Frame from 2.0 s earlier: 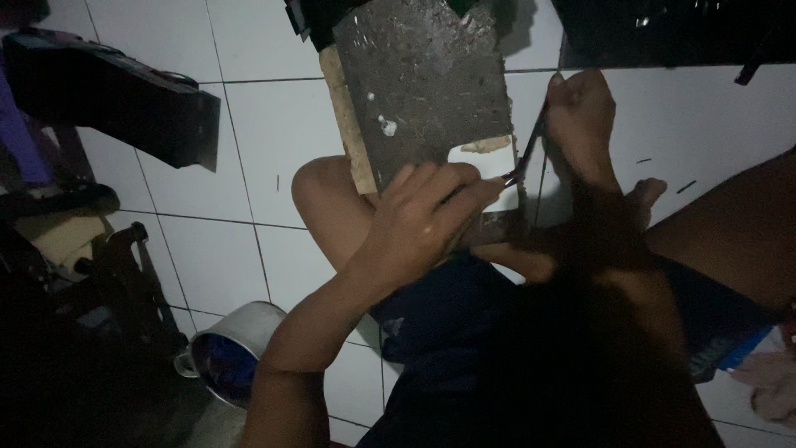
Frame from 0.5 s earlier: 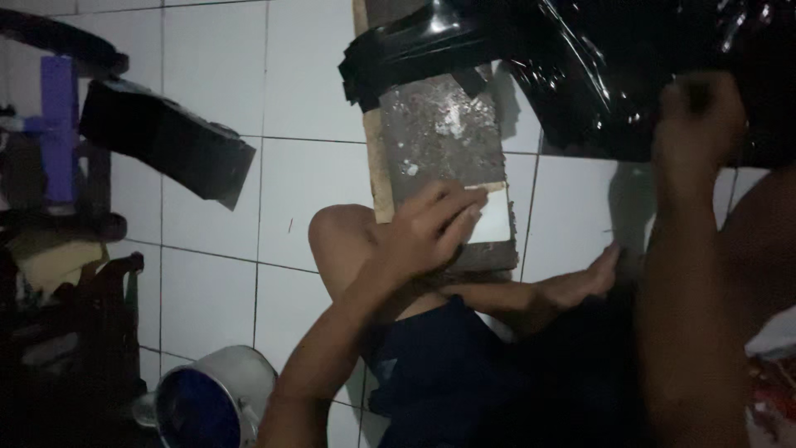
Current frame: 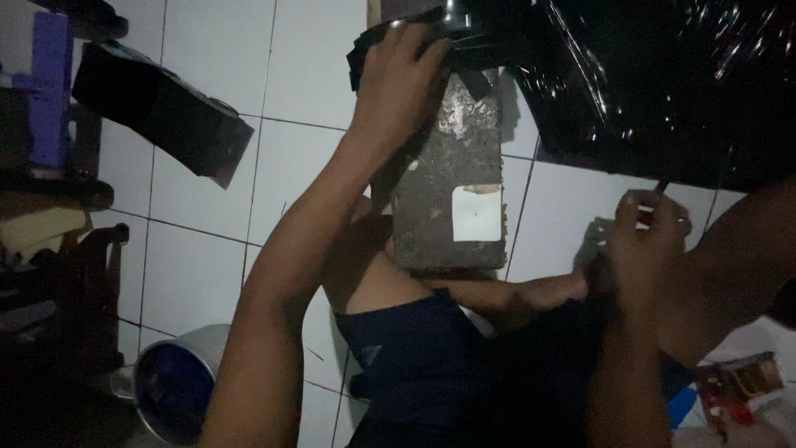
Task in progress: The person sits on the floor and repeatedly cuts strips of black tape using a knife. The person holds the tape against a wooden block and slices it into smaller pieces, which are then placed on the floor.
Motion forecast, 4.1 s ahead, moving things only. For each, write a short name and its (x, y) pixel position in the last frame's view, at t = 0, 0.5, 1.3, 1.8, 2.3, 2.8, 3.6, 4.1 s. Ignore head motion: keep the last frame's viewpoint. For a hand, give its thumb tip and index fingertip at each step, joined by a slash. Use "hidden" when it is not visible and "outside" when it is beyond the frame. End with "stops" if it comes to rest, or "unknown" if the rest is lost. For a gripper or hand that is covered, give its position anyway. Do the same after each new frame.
black tape strip: (429, 45) (440, 168) (461, 237) (453, 238) (459, 233) (493, 231) (516, 224) (548, 209)
left hand: (441, 73)/(445, 38) (433, 190)/(449, 169) (467, 243)/(476, 228) (462, 254)/(479, 235) (467, 241)/(490, 225) (470, 243)/(490, 225) (476, 239)/(502, 222) (489, 236)/(511, 219)
right hand: (628, 202)/(636, 201) (599, 211)/(602, 204) (500, 240)/(502, 229) (525, 255)/(506, 227) (519, 211)/(518, 221) (537, 193)/(536, 208) (556, 186)/(555, 196) (603, 187)/(594, 192)

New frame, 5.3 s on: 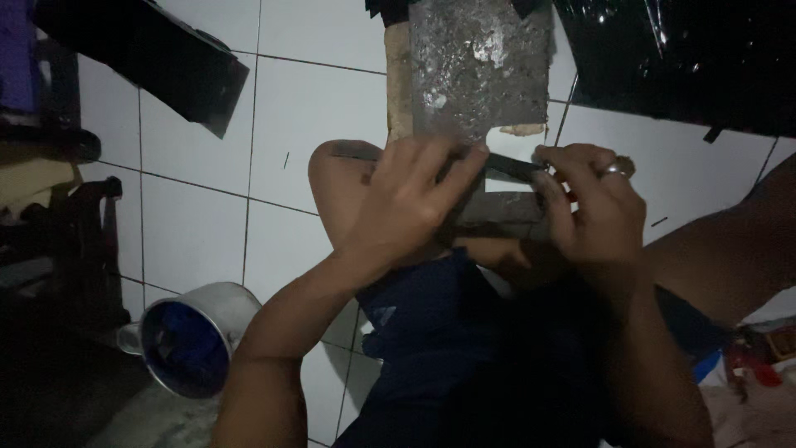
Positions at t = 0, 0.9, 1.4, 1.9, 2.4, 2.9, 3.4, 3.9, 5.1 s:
black tape strip: (466, 158) (429, 167) (449, 178) (474, 178) (488, 176) (522, 174) (537, 164) (552, 146) hidden
left hand: (457, 190)/(478, 144) (489, 223)/(508, 172) (500, 192)/(522, 162) (480, 216)/(508, 172) (489, 194)/(515, 171) (492, 188)/(520, 168) (495, 191)/(523, 169) (512, 188)/(537, 170) (482, 97)/(494, 66)
right hand: (544, 175)/(541, 153) (552, 196)/(531, 168) (563, 163)/(559, 150) (545, 156)/(546, 153) (562, 130)/(558, 148) (572, 117)/(566, 133) (578, 114)/(576, 128) (586, 100)/(584, 115) (737, 48)/(764, 33)

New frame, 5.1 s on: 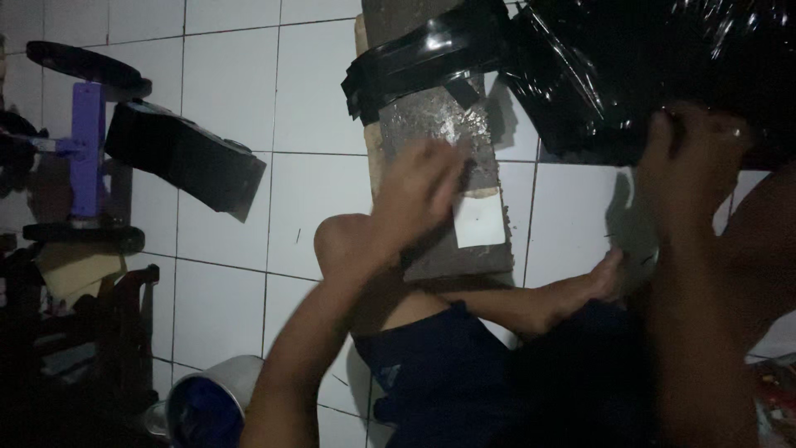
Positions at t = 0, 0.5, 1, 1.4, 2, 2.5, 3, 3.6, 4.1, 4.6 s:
black tape strip: hidden (434, 55) (435, 57) (419, 130) (462, 229) (435, 243) (438, 241) (455, 245) (498, 241) (514, 235)
left hand: (456, 172)/(463, 149) (427, 78)/(428, 55) (446, 82)/(447, 53) (435, 166)/(447, 156) (467, 244)/(467, 220) (469, 248)/(471, 234) (465, 249)/(478, 238) (466, 248)/(484, 236) (470, 244)/(488, 231) (477, 246)/(491, 231)
right hand: (662, 128)/(682, 116) (595, 246)/(596, 237) (572, 256)/(575, 246) (568, 252)/(567, 243) (501, 226)/(500, 208) (499, 240)/(491, 228) (528, 227)/(521, 214) (528, 206)/(526, 218) (560, 199)/(558, 213) (572, 192)/(564, 204)

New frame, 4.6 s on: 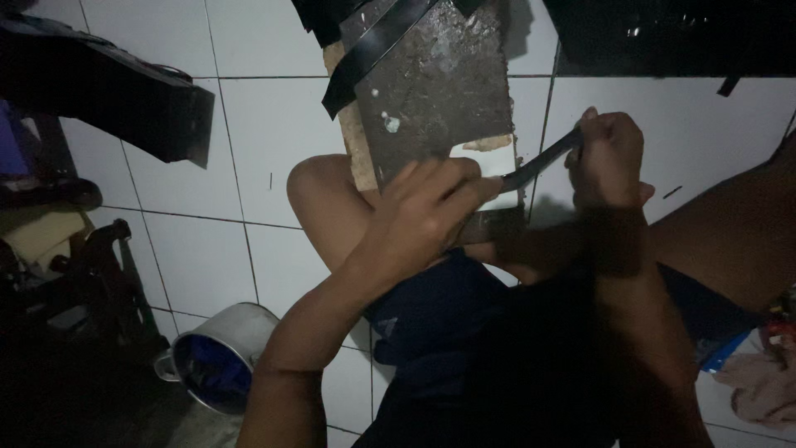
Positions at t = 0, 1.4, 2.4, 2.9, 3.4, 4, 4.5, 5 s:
black tape strip: (522, 175) (398, 198) (398, 202) (414, 211) (430, 212) (470, 200) (508, 187) (523, 163)
left hand: (478, 201)/(496, 182) (426, 229)/(444, 173) (469, 206)/(476, 188) (465, 215)/(480, 189) (458, 213)/(479, 190) (464, 215)/(481, 195) (467, 218)/(485, 191) (471, 210)/(484, 192)
right hand: (594, 109)/(583, 124) (514, 214)/(530, 187) (507, 188)/(499, 179) (534, 187)/(528, 160) (520, 161)/(521, 174) (538, 134)/(540, 149) (556, 112)/(561, 124) (561, 93)/(565, 106)

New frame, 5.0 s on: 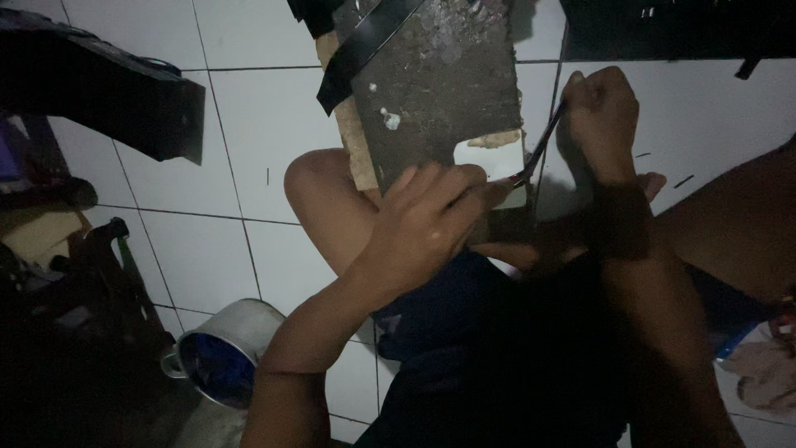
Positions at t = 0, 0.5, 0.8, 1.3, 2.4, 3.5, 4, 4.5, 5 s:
black tape strip: (537, 153) (572, 133) hidden hidden hidden hidden hidden hidden hidden
black tape strip: (366, 39) (366, 39) (366, 39) (366, 39) (366, 39) outside outside (453, 188) (439, 194)
left hand: (485, 205)/(500, 186) (496, 207)/(536, 178) (496, 210)/(504, 155) (497, 196)/(505, 160) (424, 108)/(416, 69) outside outside (435, 201)/(440, 180) (463, 203)/(470, 177)
right hand: (577, 77)/(580, 91) (631, 82)/(627, 93) outside/(793, 83) (775, 12)/(791, 6) (757, 47)/outside (603, 106)/(604, 86) (603, 128)/(598, 119) (520, 203)/(510, 171) (495, 200)/(491, 171)

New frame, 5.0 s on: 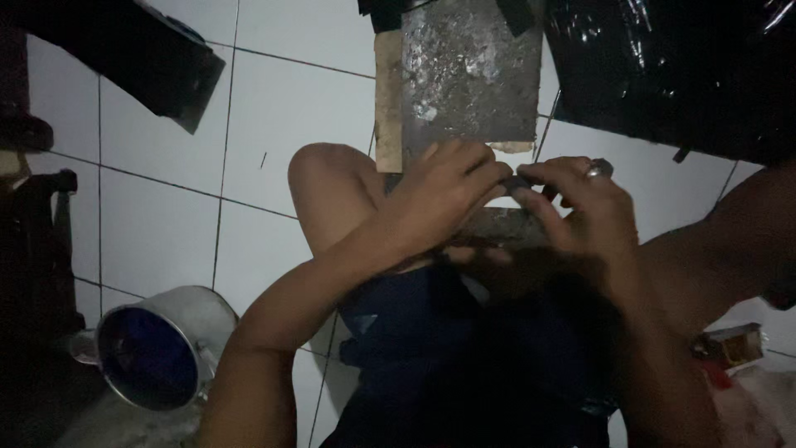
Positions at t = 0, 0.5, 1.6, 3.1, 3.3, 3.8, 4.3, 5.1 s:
black tape strip: (466, 187) (460, 194) (466, 208) (572, 166) (603, 153) (573, 189) (452, 176) (445, 188)
left hand: (498, 192)/(508, 169) (482, 211)/(509, 190) (515, 203)/(534, 180) (509, 198)/(541, 177) (517, 195)/(541, 179) (576, 195)/(593, 143) (456, 207)/(486, 174) (500, 209)/(527, 183)
right hand: (523, 195)/(523, 170) (537, 228)/(528, 186) (568, 160)/(560, 177) (637, 146)/(631, 147) (682, 155)/(675, 154) (493, 336)/(497, 311) (551, 188)/(550, 166) (557, 200)/(542, 181)

